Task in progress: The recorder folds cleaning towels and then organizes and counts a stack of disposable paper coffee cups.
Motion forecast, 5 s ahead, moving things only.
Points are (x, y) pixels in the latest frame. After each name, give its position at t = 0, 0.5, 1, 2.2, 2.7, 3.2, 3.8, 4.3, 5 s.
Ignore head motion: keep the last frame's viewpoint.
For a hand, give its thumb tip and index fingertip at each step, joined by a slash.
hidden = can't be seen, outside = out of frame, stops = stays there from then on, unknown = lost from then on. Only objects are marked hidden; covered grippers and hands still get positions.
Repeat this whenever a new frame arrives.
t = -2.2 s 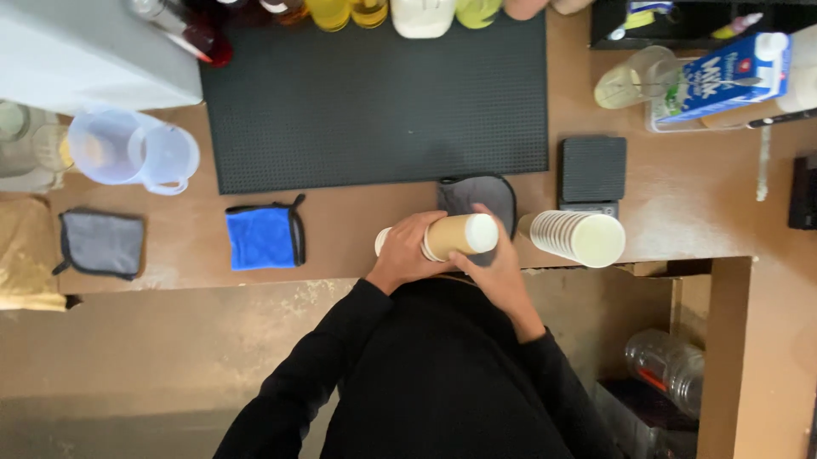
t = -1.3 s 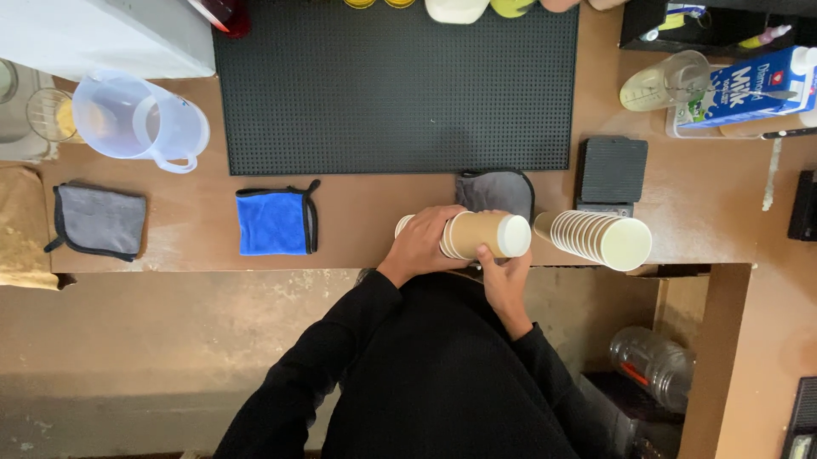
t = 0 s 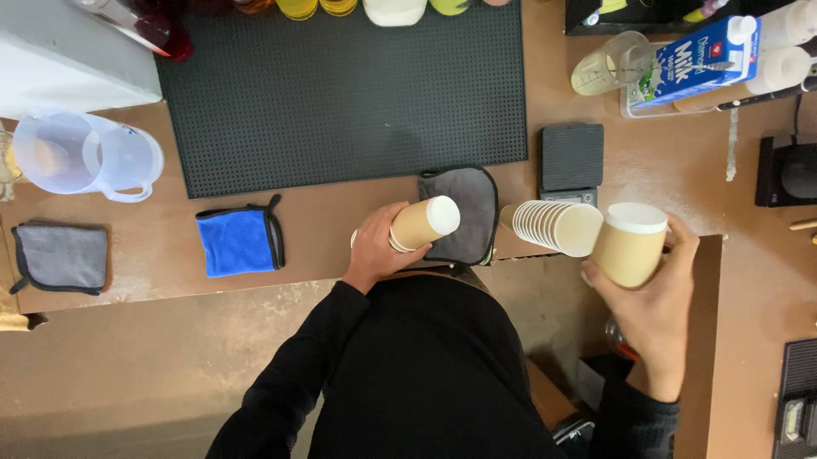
short stack of brown paper cups: (411, 227) (410, 228) (410, 228) (387, 227) (400, 230) (408, 237) (416, 241) (417, 249) (365, 248)
brown paper cup: (629, 245) (607, 245) (581, 223) (581, 223) (581, 223) hidden hidden hidden hidden
brown paper cup: hidden hidden (426, 221) (512, 199) (634, 238) (595, 235) (581, 216) stops
brown paper cup: hidden hidden hidden hidden hidden hidden (436, 234) (448, 242) (489, 252)
left hand: (426, 243)/(406, 205) (427, 242)/(406, 206) (432, 246)/(407, 205) (400, 254)/(380, 213) (409, 254)/(386, 216) (418, 265)/(390, 224) (430, 276)/(408, 226) (416, 286)/(408, 231) (377, 280)/(358, 235)
right hand: (588, 272)/(665, 215) (586, 267)/(637, 209) (457, 252)/(498, 199) (521, 197)/(506, 178) (602, 271)/(671, 211) (565, 252)/(616, 199) (427, 249)/(438, 217) (450, 253)/(460, 237) (455, 283)/(496, 236)

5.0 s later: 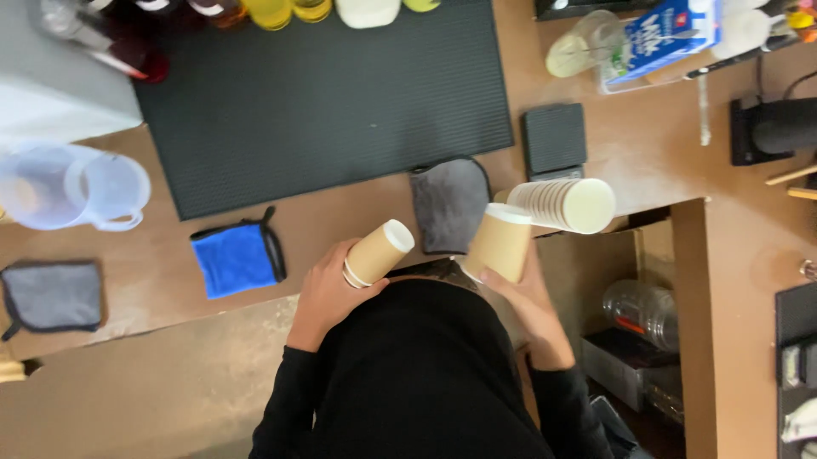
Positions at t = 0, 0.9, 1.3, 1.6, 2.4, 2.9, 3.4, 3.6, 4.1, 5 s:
short stack of brown paper cups: (373, 256) (437, 252) (447, 251) (442, 259) (392, 269) (380, 246) (400, 248) (403, 248) (421, 250) (423, 259)
brown paper cup: (499, 245) (635, 224) (606, 209) (606, 209) (606, 209) (606, 209) hidden hidden hidden hidden
brown paper cup: hidden hidden hidden (459, 251) (520, 221) (518, 246) (635, 232) (620, 225) (590, 208) (590, 208)
left hand: (390, 287)/(363, 244) (451, 282)/(427, 235) (463, 283)/(435, 231) (461, 294)/(433, 235) (400, 306)/(380, 255) (396, 277)/(367, 233) (409, 278)/(383, 235) (415, 279)/(390, 234) (436, 284)/(407, 227) (441, 296)/(400, 255)
right hand: (469, 280)/(502, 227) (581, 238)/(652, 181) (506, 264)/(546, 228) (455, 272)/(476, 205) (543, 218)/(522, 200) (475, 285)/(545, 207) (609, 253)/(678, 213) (601, 242)/(667, 207) (450, 274)/(476, 216) (444, 253)/(447, 236)

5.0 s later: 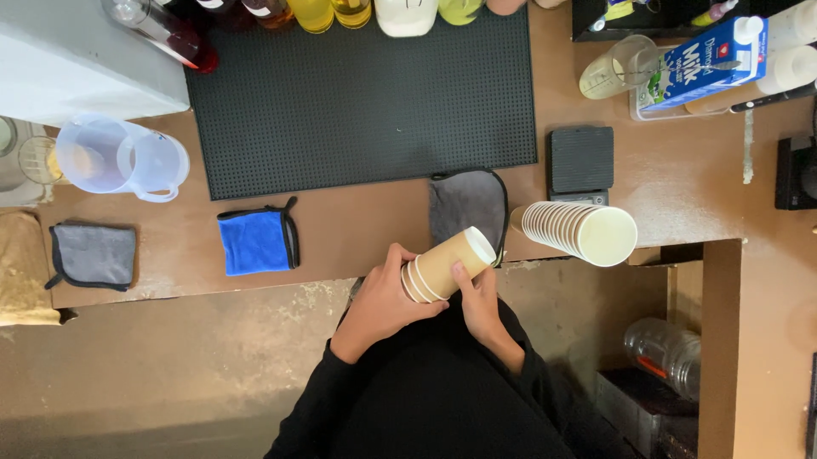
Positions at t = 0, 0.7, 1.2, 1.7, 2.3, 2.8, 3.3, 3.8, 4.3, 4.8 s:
short stack of brown paper cups: (435, 273) (394, 260) (410, 248) (413, 246) (432, 263) (390, 258) (389, 267) (427, 244) (439, 255) (427, 258)
brown paper cup: (456, 261) (545, 270) (667, 268) (620, 252) (617, 251) (617, 251) (617, 251) hidden hidden hidden
brown paper cup: hidden hidden hidden hidden (449, 253) (510, 239) (531, 278) (675, 281) (631, 249) (631, 249)
left hand: (448, 311)/(414, 264) (420, 284)/(382, 252) (425, 278)/(392, 242) (429, 277)/(395, 240) (452, 299)/(418, 242) (409, 287)/(371, 247) (402, 283)/(375, 252) (439, 274)/(408, 231) (448, 287)/(419, 240) (433, 299)/(408, 242)
right hand: (458, 271)/(462, 255) (508, 320)/(551, 244) (634, 299)/(707, 247) (593, 278)/(658, 222) (432, 267)/(447, 232) (519, 232)/(524, 214) (502, 323)/(562, 238) (648, 302)/(704, 254) (577, 291)/(617, 267) (445, 255)/(458, 225)

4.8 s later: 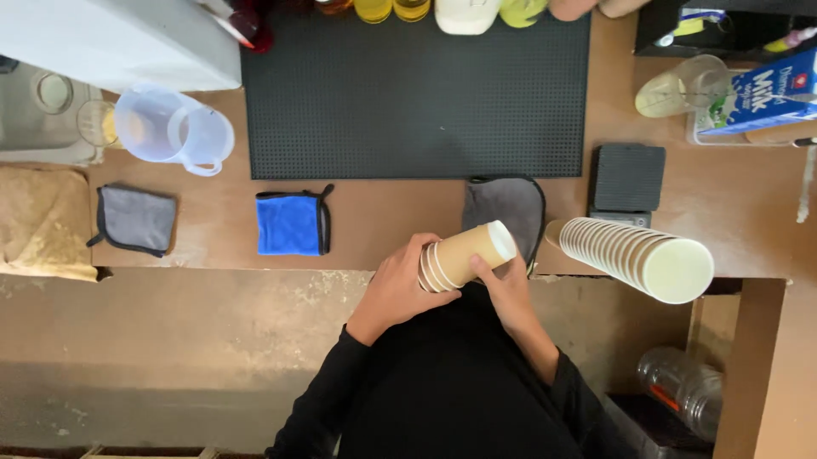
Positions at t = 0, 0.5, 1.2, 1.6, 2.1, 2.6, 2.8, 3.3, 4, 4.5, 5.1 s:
short stack of brown paper cups: (453, 261) (418, 263) (395, 252) (415, 249) (446, 260) (459, 265) (441, 266) (379, 258) (382, 252) (411, 253) (404, 276)
brown paper cup: (476, 252) (513, 242) (615, 304) (735, 332) (690, 302) (680, 287) (680, 287) (680, 287) hidden hidden hidden
brown paper cup: hidden hidden hidden hidden hidden (481, 254) (462, 256) (486, 250) (713, 320) (662, 290) (662, 290)
brown paper cup: hidden hidden hidden hidden hidden hidden hidden hidden hidden (420, 242) (465, 242)
left hand: (456, 303)/(437, 244) (419, 298)/(411, 243) (406, 281)/(384, 238) (421, 274)/(394, 243) (449, 289)/(419, 255) (471, 307)/(434, 255) (450, 304)/(419, 253) (391, 285)/(362, 237) (389, 280)/(369, 235) (416, 290)/(386, 247) (417, 311)/(401, 258)
right hand: (470, 259)/(485, 231) (520, 234)/(518, 226) (600, 336)/(668, 318) (687, 354)/(785, 342) (666, 330)/(778, 275) (474, 265)/(497, 218) (475, 248)/(481, 222) (478, 279)/(516, 221) (682, 333)/(802, 302) (589, 322)/(650, 282) (478, 239)/(472, 224)

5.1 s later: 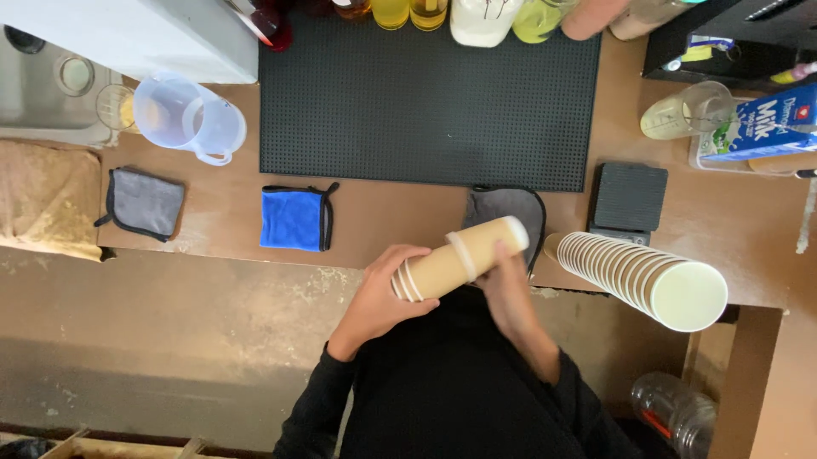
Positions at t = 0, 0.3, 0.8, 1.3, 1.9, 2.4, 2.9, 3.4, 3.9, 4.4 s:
short stack of brown paper cups: (430, 273) (411, 267) (428, 268) (438, 269) (445, 280) (443, 280) (402, 258) (430, 260) (436, 262) (458, 272)
brown paper cup: (488, 246) (508, 253) (749, 335) (728, 319) (703, 295) (703, 295) (703, 295) (703, 295) hidden hidden
brown paper cup: hidden hidden hidden hidden (463, 278) (461, 279) (534, 279) (736, 360) (747, 345) (711, 314)
left hand: (441, 308)/(429, 255) (419, 291)/(388, 242) (428, 288)/(411, 261) (429, 283)/(417, 254) (441, 302)/(425, 255) (433, 303)/(421, 256) (392, 265)/(381, 241) (415, 270)/(405, 245) (423, 272)/(410, 251) (436, 286)/(418, 254)
right hand: (503, 243)/(496, 229) (499, 283)/(510, 247) (709, 367)/outside (688, 325)/(787, 300) (465, 285)/(476, 250) (465, 287)/(475, 254) (548, 292)/(557, 237) (681, 398)/(774, 310) (717, 365)/outside (489, 299)/(553, 251)

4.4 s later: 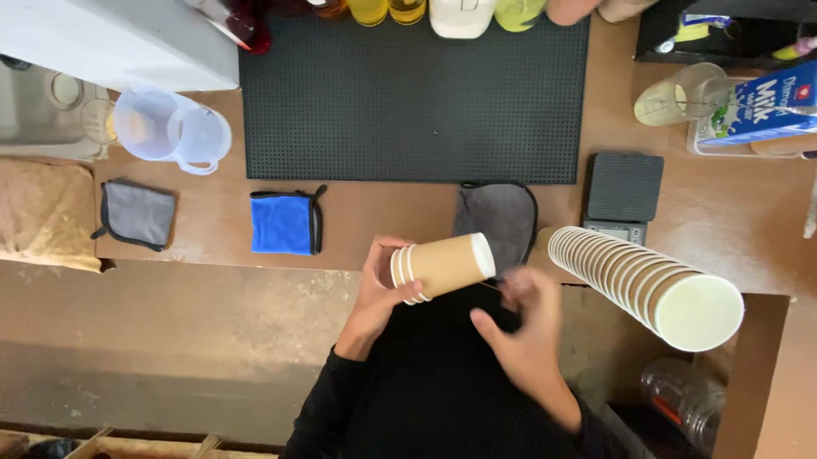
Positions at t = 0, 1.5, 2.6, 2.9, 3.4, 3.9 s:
short stack of brown paper cups: (442, 266) (409, 272) (396, 240) (400, 241) (419, 246) (443, 257)
brown paper cup: (453, 264) (489, 248) (754, 366) (758, 348) (701, 309) (701, 309)
left hand: (419, 282)/(400, 249) (407, 298)/(384, 256) (383, 255)/(370, 235) (390, 258)/(375, 233) (402, 266)/(388, 235) (436, 289)/(404, 250)
right hand: (465, 293)/(528, 242) (500, 254)/(496, 234) (733, 402)/outside (732, 363)/outside (543, 361)/(572, 340) (465, 255)/(453, 241)

